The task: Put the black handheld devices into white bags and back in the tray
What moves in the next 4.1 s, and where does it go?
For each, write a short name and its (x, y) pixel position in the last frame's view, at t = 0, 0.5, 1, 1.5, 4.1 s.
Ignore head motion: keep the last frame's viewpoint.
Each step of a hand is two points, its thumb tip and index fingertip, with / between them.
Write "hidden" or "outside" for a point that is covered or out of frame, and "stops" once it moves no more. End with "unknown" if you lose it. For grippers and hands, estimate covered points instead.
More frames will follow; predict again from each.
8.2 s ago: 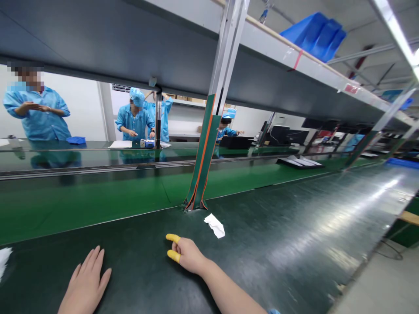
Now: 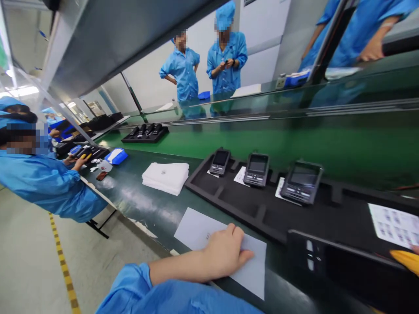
black handheld device: hidden hidden (302, 295) (265, 265) hidden
white bag: (219, 249) (218, 239) (220, 251) (214, 247) (395, 238)
left hand: (253, 259)/(240, 242) (249, 245)/(248, 250) (252, 249)/(253, 251) (248, 233)/(241, 221) (183, 180)/(180, 180)

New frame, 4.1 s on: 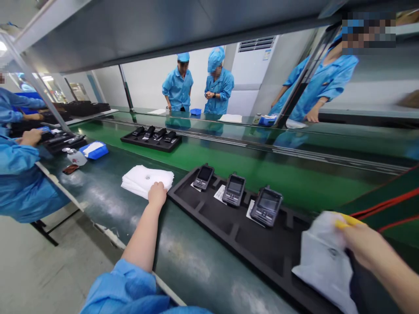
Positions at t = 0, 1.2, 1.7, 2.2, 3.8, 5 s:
black handheld device: (266, 206) hidden hidden (261, 309) (246, 238) hidden
white bag: (325, 260) (332, 250) stops
white bag: (148, 178) (187, 256) (186, 254) (191, 267) (226, 268) (285, 225)
left hand: (166, 188)/(163, 187) (210, 259)/(205, 252) (214, 257)/(210, 261) (224, 271)/(220, 262) (257, 268)/(238, 240) (192, 184)/(188, 180)

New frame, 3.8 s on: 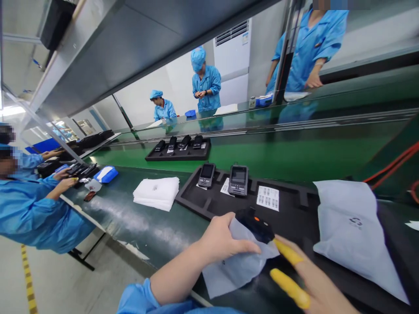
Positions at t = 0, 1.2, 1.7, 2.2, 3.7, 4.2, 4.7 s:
black handheld device: (238, 180) (238, 180) (238, 180) (238, 180) (320, 268) hidden hidden
white bag: (236, 260) (288, 204) (287, 201) (273, 203) (273, 196) stops
white bag: hidden hidden (154, 191) (152, 192) (218, 255) (221, 260) (221, 262)
left hand: (262, 252)/(245, 230) (192, 185)/(188, 182) (170, 192)/(167, 193) (166, 189)/(167, 191) (240, 251)/(242, 256) (244, 256)/(246, 261) (253, 264)/(247, 255)
right hand: (277, 259)/(264, 238) (300, 168)/(302, 173) (270, 180)/(281, 183) (282, 176)/(284, 171) (336, 277)/(326, 241) unknown

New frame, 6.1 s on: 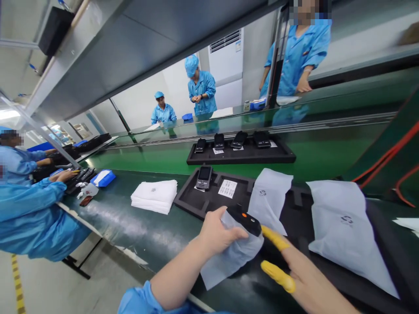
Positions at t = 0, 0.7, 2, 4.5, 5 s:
white bag: (229, 251) (232, 214) (237, 195) (235, 192) (235, 192)
white bag: hidden hidden (170, 200) (243, 287) (223, 265)
left hand: (250, 235)/(240, 223) (216, 198)/(223, 189) (176, 202)/(176, 211) (257, 280)/(251, 264) (274, 289)/(259, 254)
right hand: (265, 251)/(259, 222) (242, 184)/(238, 183) (248, 181)/(248, 174) unknown

